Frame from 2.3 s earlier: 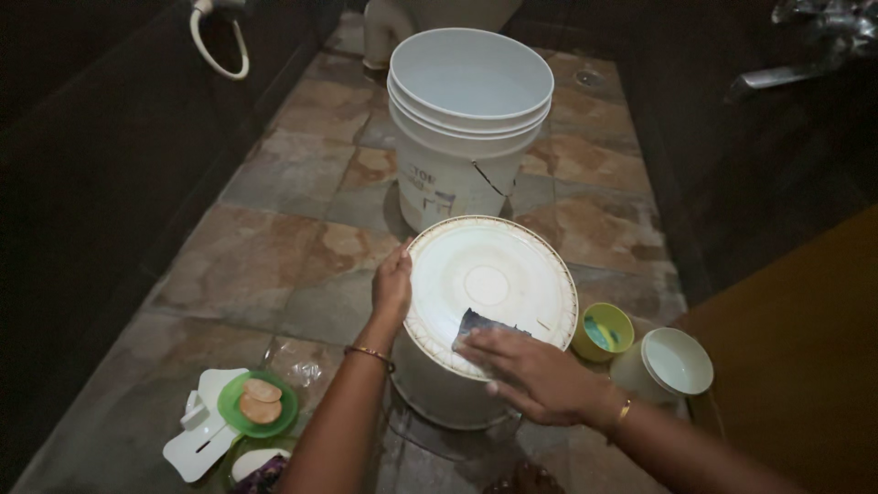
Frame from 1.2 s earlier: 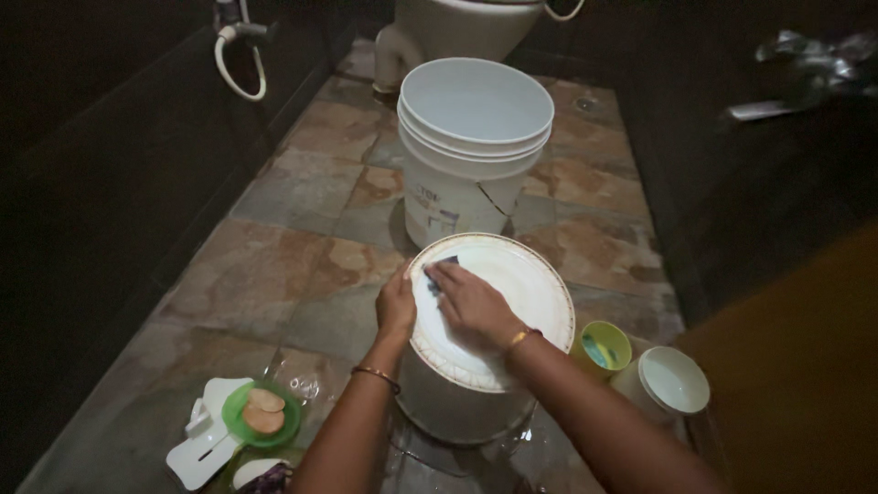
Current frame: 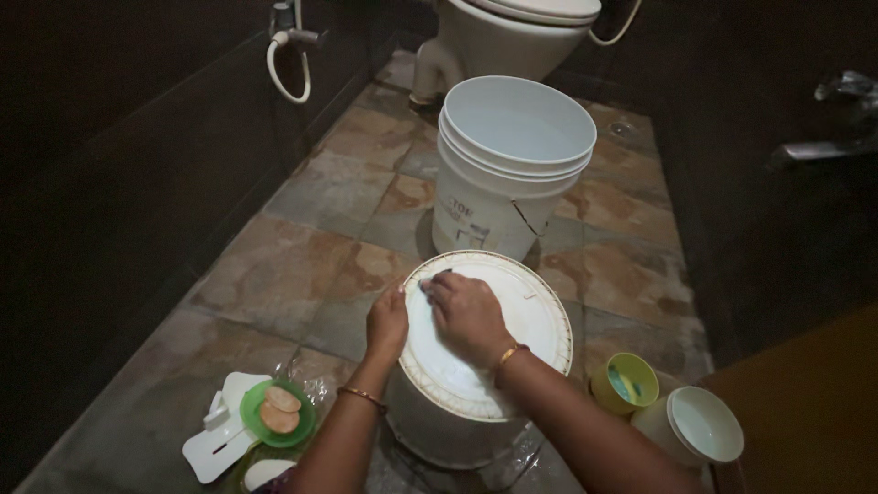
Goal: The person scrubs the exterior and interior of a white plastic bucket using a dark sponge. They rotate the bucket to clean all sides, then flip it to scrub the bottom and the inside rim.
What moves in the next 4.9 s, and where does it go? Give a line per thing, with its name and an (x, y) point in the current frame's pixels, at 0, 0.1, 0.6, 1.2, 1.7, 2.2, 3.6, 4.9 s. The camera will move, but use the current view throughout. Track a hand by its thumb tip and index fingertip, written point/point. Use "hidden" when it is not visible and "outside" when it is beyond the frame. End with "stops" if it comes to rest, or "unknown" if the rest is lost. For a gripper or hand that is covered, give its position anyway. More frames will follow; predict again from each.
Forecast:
white plastic bucket with stained base: (477, 357) (477, 356) (480, 353) (477, 353) (478, 355) (479, 352) (494, 366) (494, 365)
dark scrubbing sponge: (438, 283) (442, 279) (433, 304) (429, 294) (466, 269) (452, 360) (447, 302) (453, 294)
left hand: (398, 288)/(401, 282) (398, 286)/(401, 282) (400, 284)/(404, 285) (399, 283)/(405, 279) (399, 284)/(407, 274) (398, 284)/(405, 275) (412, 304)/(418, 286) (411, 304)/(416, 290)
right hand: (433, 301)/(424, 287) (431, 293)/(424, 280) (434, 331)/(418, 306) (427, 328)/(410, 301) (457, 292)/(451, 268) (463, 405)/(437, 372) (456, 327)/(434, 301) (442, 328)/(432, 304)

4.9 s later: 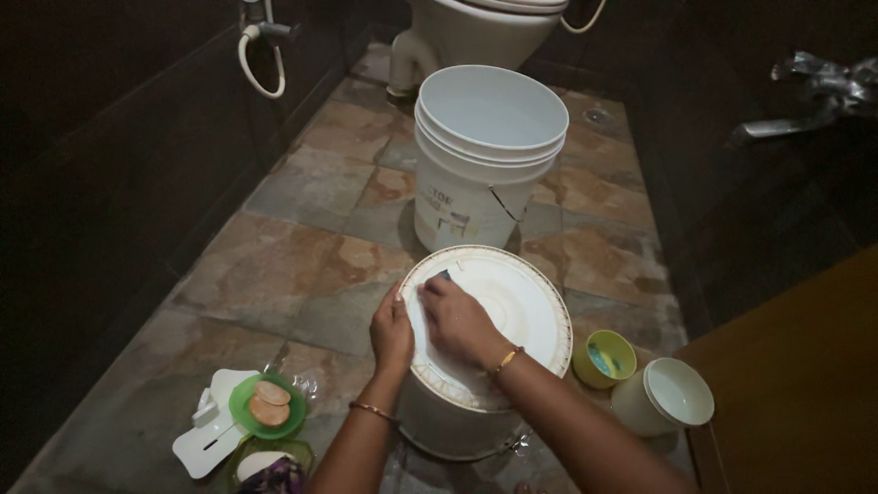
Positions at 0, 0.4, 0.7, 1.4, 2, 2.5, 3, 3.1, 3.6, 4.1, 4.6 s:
dark scrubbing sponge: (438, 283) (466, 282) (503, 289) (479, 260) (482, 255) (489, 258) (502, 271) (480, 266) (467, 268) (461, 333) (479, 321)
left hand: (398, 295)/(402, 281) (408, 293)/(406, 282) (417, 298)/(415, 265) (416, 301)/(429, 262) (417, 297)/(430, 260) (418, 296)/(433, 263) (418, 284)/(418, 261) stops
right hand: (429, 316)/(418, 293) (454, 304)/(449, 277) (508, 290)/(505, 281) (466, 282)/(461, 261) (477, 278)/(473, 255) (478, 279)/(480, 258) (493, 286)/(497, 259) (476, 280)/(473, 256) (456, 290)/(452, 264) (464, 362)/(448, 327) (485, 361)/(470, 326)

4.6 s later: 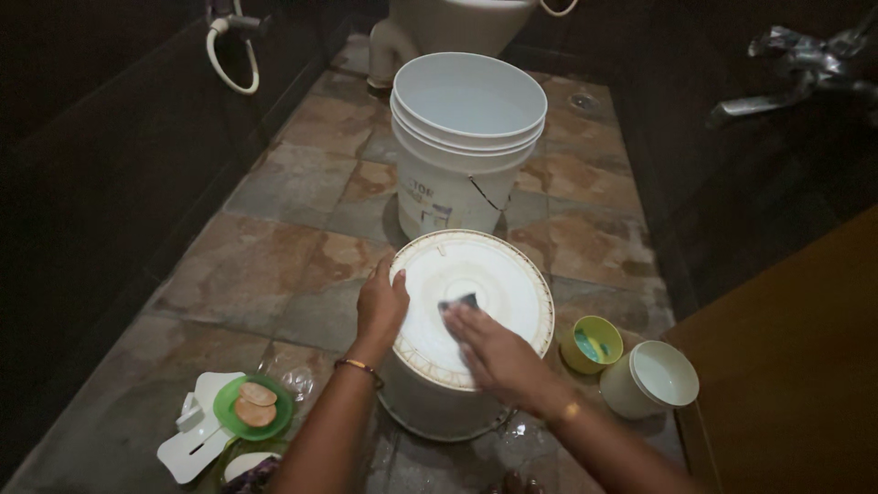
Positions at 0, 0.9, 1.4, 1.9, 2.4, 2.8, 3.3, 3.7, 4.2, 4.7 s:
white plastic bucket with stained base: (464, 333) (463, 327) (464, 313) (460, 321) (459, 319) (460, 323) (449, 321) (437, 322) (424, 334) (427, 334)
dark scrubbing sponge: (458, 309) (485, 302) (510, 301) (504, 257) (504, 312) (493, 264) (461, 288) (443, 278) (451, 327) (452, 334)
left hand: (402, 272)/(392, 255) (487, 299)/(473, 258) (508, 301)/(507, 262) (505, 254)/(504, 220) (500, 310)/(508, 271) (492, 265)/(492, 231) (456, 285)/(459, 247) (441, 284)/(442, 248) (457, 323)/(476, 291) (448, 335)/(467, 299)
right hand: (465, 348)/(449, 314) (534, 306)/(554, 275) (531, 291)/(550, 263) (527, 303)/(546, 274) (528, 299)/(551, 271) (525, 299)/(544, 271) (518, 296)/(533, 266) (507, 293)/(521, 265) (493, 297)/(507, 266) (495, 295)/(507, 267)

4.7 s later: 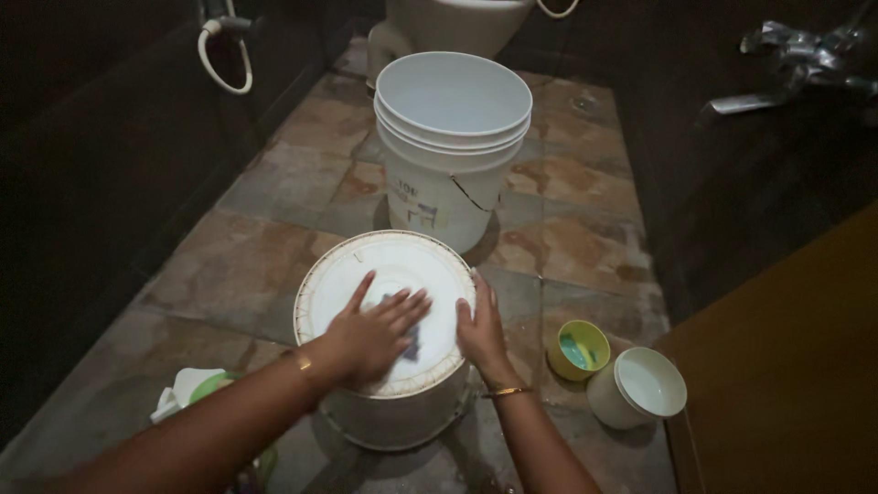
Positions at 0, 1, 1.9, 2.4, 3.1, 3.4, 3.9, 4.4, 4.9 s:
dark scrubbing sponge: (407, 340) (395, 356) (363, 347) (358, 281) (408, 290) (398, 273) (416, 293) (419, 300) (393, 329)
left hand: (403, 341)/(426, 304) (393, 360)/(415, 316) (358, 346)/(365, 300) (371, 302)/(371, 269) (407, 302)/(418, 272) (399, 291)/(409, 256) (412, 293)/(423, 264) (421, 326)/(435, 291) (313, 280)/(307, 267)
right hand: (460, 301)/(475, 273) (458, 303)/(472, 276) (455, 305)/(472, 278) (459, 302)/(476, 275) (461, 303)/(481, 276) (456, 301)/(478, 274) (460, 300)/(480, 274) (461, 296)/(478, 272) (402, 331)/(409, 297)

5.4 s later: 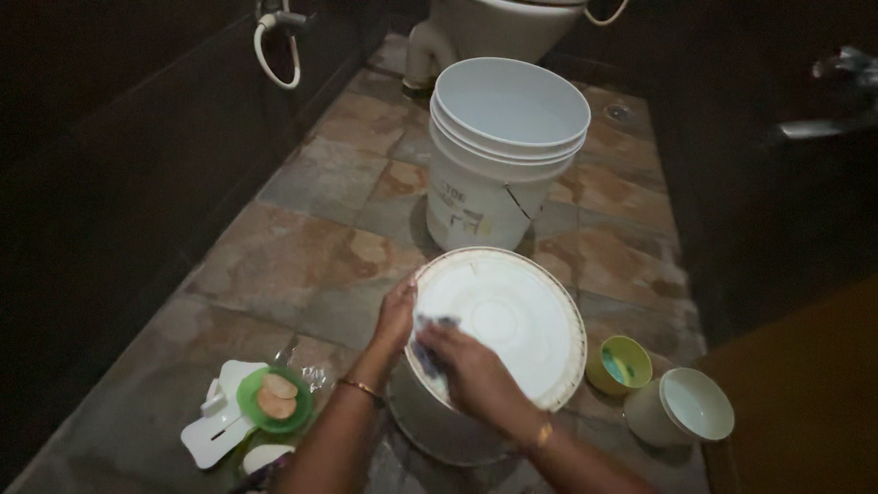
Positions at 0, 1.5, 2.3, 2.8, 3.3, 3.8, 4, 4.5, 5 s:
white plastic bucket with stained base: (486, 354) (494, 357) (491, 359) (490, 356) (509, 358) stops
dark scrubbing sponge: (434, 343) (446, 262) (471, 259) (558, 302) (501, 255) (476, 258) (449, 283) (471, 265) (573, 281)
left hand: (411, 282)/(423, 275) (435, 292)/(421, 270) (433, 292)/(421, 271) (431, 297)/(414, 278) (475, 328)/(421, 300) (471, 308)/(442, 274) (464, 312)/(442, 272) (466, 307)/(437, 276) (477, 269)/(472, 259)
right hand: (456, 366)/(421, 333) (458, 265)/(450, 259) (470, 262)/(465, 259) (562, 309)/(554, 293) (499, 256)/(497, 249) (467, 260)/(465, 254) (458, 283)/(450, 272) (470, 272)/(466, 266) (572, 283)/(575, 277)

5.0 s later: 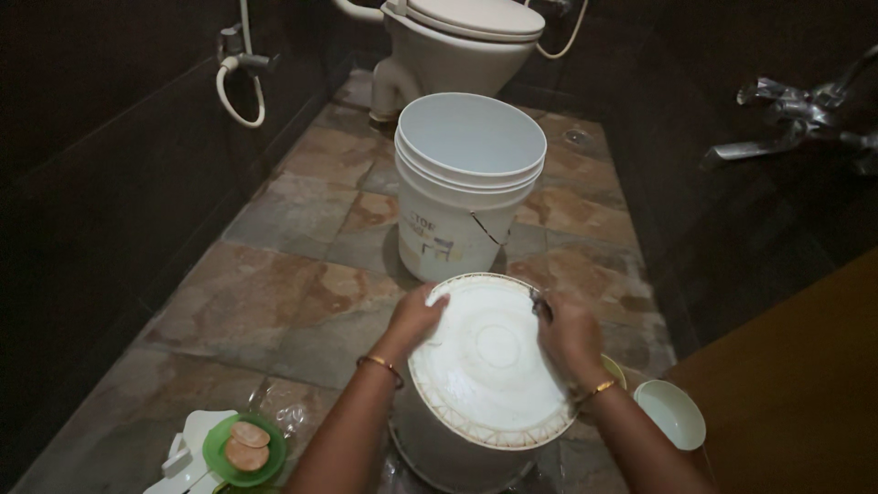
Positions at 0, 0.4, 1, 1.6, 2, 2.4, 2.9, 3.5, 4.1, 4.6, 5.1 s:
white plastic bucket with stained base: (484, 381) (474, 390) (470, 394) (474, 393) (473, 386) (473, 388) (469, 393) (467, 393) (467, 393) (464, 392) (474, 395)
dark scrubbing sponge: (540, 305) (488, 287) (413, 319) (420, 304) (478, 285) (509, 295) (431, 301) (397, 329) (408, 321) (486, 296) (445, 296)
left hand: (448, 299)/(442, 288) (428, 348)/(394, 331) (436, 371)/(389, 334) (436, 368)/(396, 328) (437, 361)/(400, 323) (441, 305)/(439, 301) (441, 360)/(394, 323) (439, 360)/(395, 322) (440, 366)/(399, 332) (426, 327)/(390, 300) (418, 352)/(383, 337)
right hand: (540, 306)/(543, 301) (485, 293)/(485, 284) (411, 330)/(401, 325) (415, 316)/(409, 313) (480, 287)/(470, 285) (504, 295)/(502, 289) (428, 303)/(425, 297) (401, 339)/(389, 329) (416, 330)/(402, 324) (484, 299)/(478, 291) (448, 300)/(440, 295)

